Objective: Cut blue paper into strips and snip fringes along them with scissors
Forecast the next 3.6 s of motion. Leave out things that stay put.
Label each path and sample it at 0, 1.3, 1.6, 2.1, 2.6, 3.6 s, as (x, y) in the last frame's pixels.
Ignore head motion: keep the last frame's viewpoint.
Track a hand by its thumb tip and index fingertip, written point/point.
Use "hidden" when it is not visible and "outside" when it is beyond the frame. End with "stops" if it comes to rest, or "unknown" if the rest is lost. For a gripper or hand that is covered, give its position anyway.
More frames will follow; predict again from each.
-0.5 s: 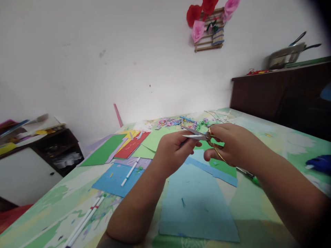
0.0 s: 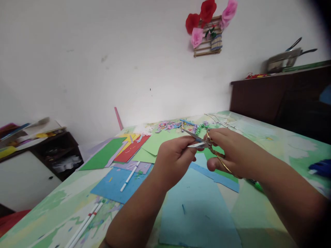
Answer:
left hand: (192, 147)/(203, 151) (194, 144)/(200, 153) (196, 142)/(201, 149) (191, 149)/(202, 150) (192, 145)/(198, 152) (195, 143)/(199, 156)
right hand: (201, 164)/(209, 150) (200, 168)/(212, 153) (200, 160)/(215, 149) (202, 164)/(216, 153) (203, 162)/(215, 150) (201, 163)/(216, 153)

